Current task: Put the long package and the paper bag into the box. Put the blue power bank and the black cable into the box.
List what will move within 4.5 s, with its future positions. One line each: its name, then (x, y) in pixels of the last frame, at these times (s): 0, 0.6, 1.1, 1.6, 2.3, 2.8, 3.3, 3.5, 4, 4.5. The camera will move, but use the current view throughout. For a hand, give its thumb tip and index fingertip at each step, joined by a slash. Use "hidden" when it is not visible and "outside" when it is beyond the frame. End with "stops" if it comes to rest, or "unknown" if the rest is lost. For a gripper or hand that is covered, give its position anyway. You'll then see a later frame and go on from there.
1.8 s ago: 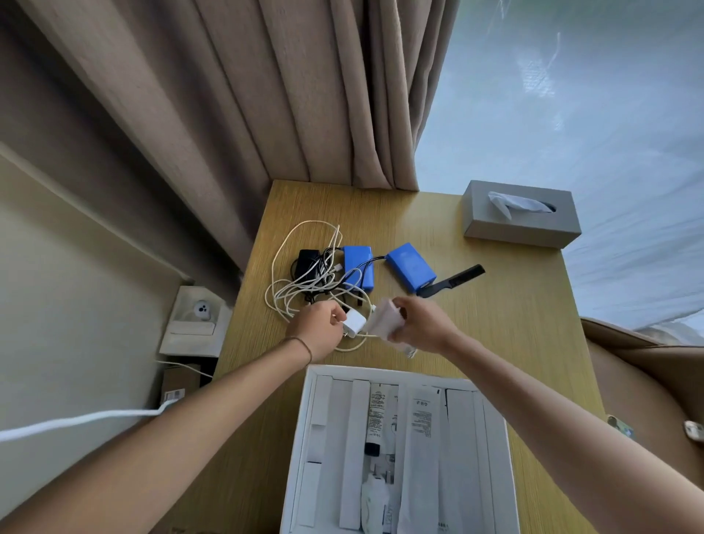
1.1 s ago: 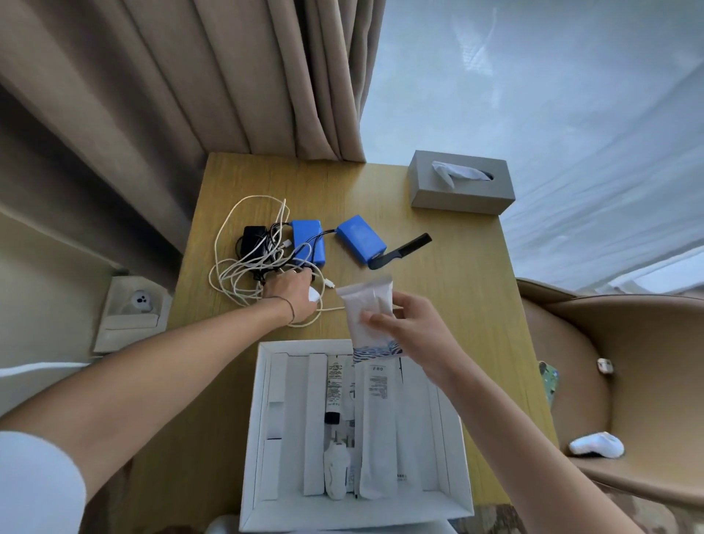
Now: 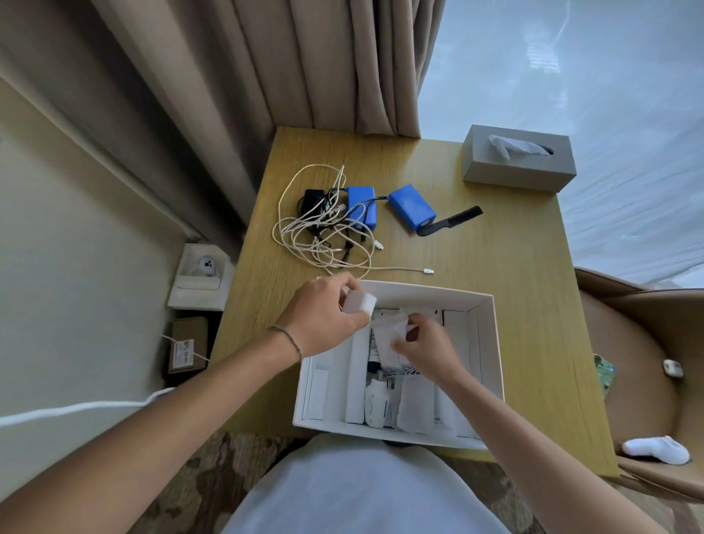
white charger plug: (360, 303) (428, 373) (432, 384) (436, 394) stops
blue power bank with black cable: (411, 207) (411, 207) (411, 207) (411, 207) (403, 199) (414, 186) (431, 157) (426, 145) (364, 210) (337, 318)
left hand: (368, 313)/(362, 297) (438, 387)/(426, 364) (450, 388)/(429, 373) (401, 282)/(403, 282) (349, 236)/(357, 235) (365, 184)/(369, 170) (430, 144)/(423, 144) (417, 138)/(404, 144) (368, 232)/(374, 186) (345, 312)/(349, 293)
right hand: (392, 343)/(396, 335) (439, 320)/(434, 307) (451, 330)/(439, 325) (442, 261)/(431, 257) (411, 215)/(415, 198) (415, 209)/(433, 159) (438, 191)/(458, 103) (448, 178)/(468, 144) (416, 281)/(403, 280) (346, 316)/(355, 340)

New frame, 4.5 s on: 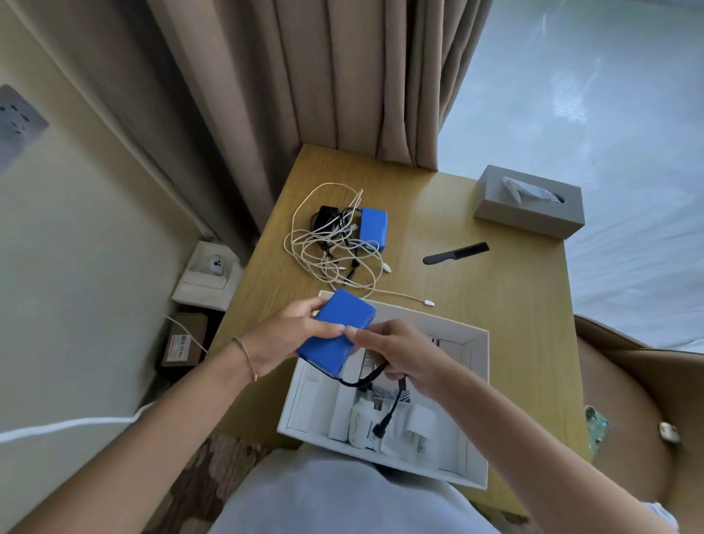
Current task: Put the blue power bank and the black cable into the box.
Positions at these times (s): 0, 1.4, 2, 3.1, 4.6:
left hand: (344, 327)/(350, 309) (305, 334)/(308, 320) (304, 336)/(310, 325) (380, 229)/(379, 214) (377, 238)/(391, 205)
right hand: (344, 330)/(350, 355) (362, 346)/(382, 361) (397, 346)/(387, 354) (434, 258)/(424, 249) (408, 181)/(415, 232)

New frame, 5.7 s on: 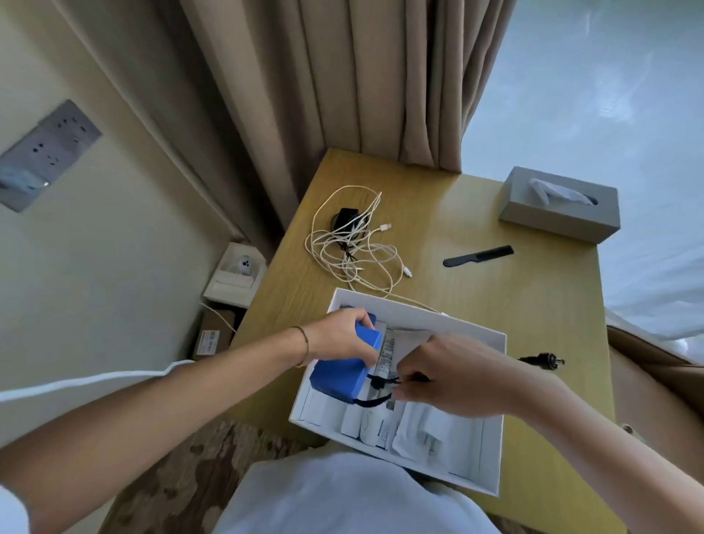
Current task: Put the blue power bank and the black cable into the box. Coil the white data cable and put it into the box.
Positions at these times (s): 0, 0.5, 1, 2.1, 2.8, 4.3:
blue power bank with black cable: (345, 364) (341, 401) (340, 409) (341, 406) (338, 379) (338, 379)
white data cable: (343, 244) (343, 244) (343, 244) (343, 244) (343, 221) (302, 151)
left hand: (376, 362)/(372, 338) (364, 399)/(362, 367) (352, 395)/(351, 368) (367, 379)/(363, 360) (375, 255)/(381, 249) (237, 69)/(260, 101)
right hand: (393, 386)/(432, 393) (392, 415)/(402, 419) (393, 406)/(400, 415) (417, 382)/(419, 394) (423, 251)/(404, 256) (328, 180)/(331, 200)

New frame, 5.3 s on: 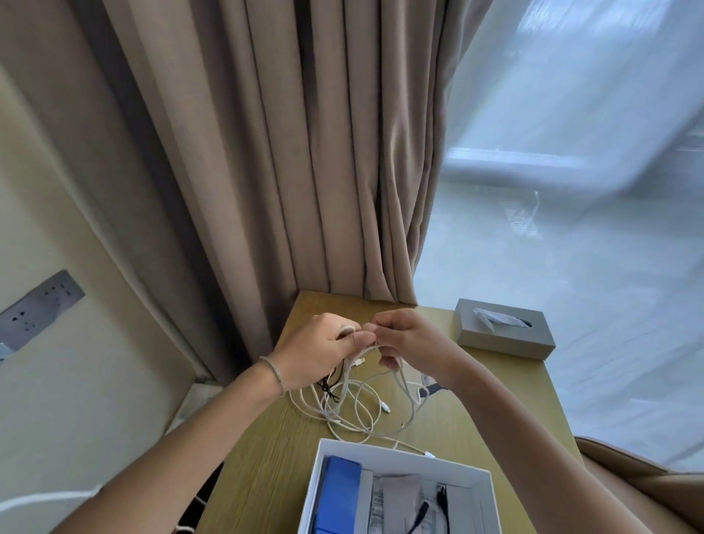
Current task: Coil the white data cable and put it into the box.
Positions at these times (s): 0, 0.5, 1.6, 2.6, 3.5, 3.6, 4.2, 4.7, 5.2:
white data cable: (368, 352) (375, 314) (387, 396) (411, 523) outside stops
thick white data cable: (354, 407) (354, 407) (354, 407) (354, 407) (354, 407) (354, 407) (364, 394) (382, 373) (404, 312)
left hand: (379, 329)/(349, 357) (352, 288)/(353, 328) (413, 363)/(404, 393) (410, 496)/(400, 507) (368, 414)/(374, 417) (363, 401)/(367, 408) (379, 423)/(365, 422) (363, 372)/(360, 384) (393, 296)/(395, 316)
right hand: (363, 328)/(366, 349) (379, 348)/(384, 357) (405, 356)/(408, 368) (432, 503)/(439, 525) (425, 413)/(411, 410) (424, 403)/(410, 402) (423, 410)/(408, 412) (418, 393)/(402, 389) (350, 360)/(389, 292)

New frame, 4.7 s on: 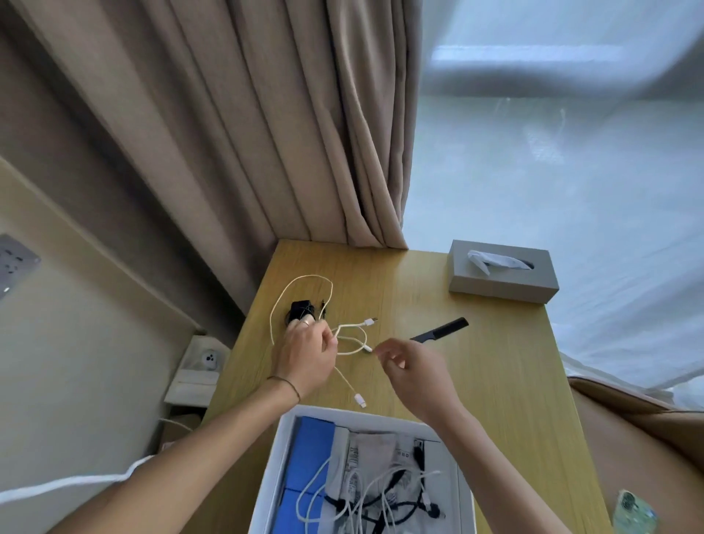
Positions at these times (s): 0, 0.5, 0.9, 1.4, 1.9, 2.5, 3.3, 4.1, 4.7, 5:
thick white data cable: (343, 339) (322, 286) (318, 297) (227, 324) (172, 359) (324, 440) (317, 441) (361, 487) (374, 486) (371, 501)
left hand: (330, 335)/(326, 348) (325, 258)/(333, 282) (312, 242)/(292, 206) (229, 257)/(236, 294) (176, 258)/(206, 287) (363, 388)/(367, 400) (334, 408)/(345, 418) (330, 498)/(333, 476) (319, 468)/(328, 478) (308, 435)/(317, 445)
right hand: (388, 357)/(371, 353) (286, 336)/(334, 249) (316, 318)/(325, 352) (333, 368)/(346, 383) (406, 351)/(405, 362) (325, 354)/(339, 369) (326, 480)/(330, 435) (380, 518)/(383, 529) (375, 490)/(427, 516) (379, 525)/(425, 501)

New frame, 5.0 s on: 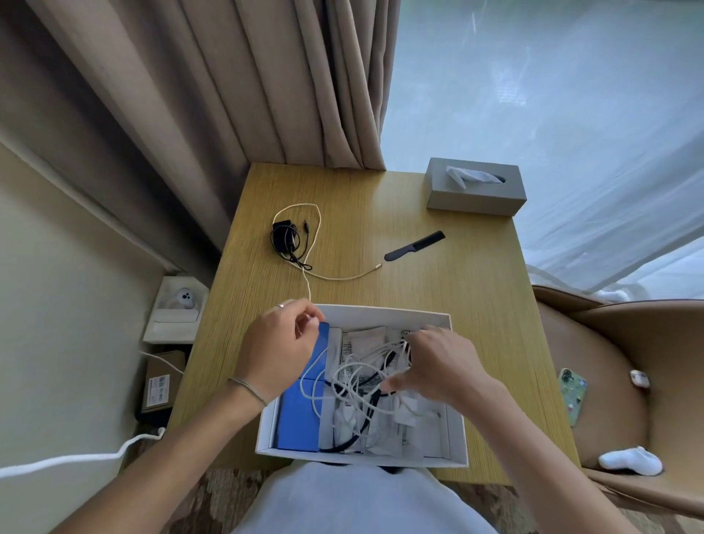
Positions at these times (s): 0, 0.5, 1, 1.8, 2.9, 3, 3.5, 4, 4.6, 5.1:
thin white data cable: (308, 259) (301, 271) (311, 241) (177, 196) (222, 155) (217, 142) (340, 234) (367, 287) (380, 342) (372, 363)
left hand: (312, 316)/(320, 323) (318, 287)/(305, 305) (307, 243)/(307, 266) (135, 206)/(160, 210) (150, 152)/(166, 174) (168, 155)/(184, 174) (335, 217)/(338, 245) (359, 266)/(350, 291) (343, 330)/(348, 352) (346, 354)/(339, 370)
right hand: (378, 383)/(416, 364) (365, 303)/(360, 301) (312, 257)/(306, 255) (292, 226)/(289, 242) (417, 211)/(410, 223) (407, 219)/(402, 229) (345, 250)/(353, 257) (387, 276)/(369, 280) (412, 338)/(405, 354) (398, 351)/(400, 365)

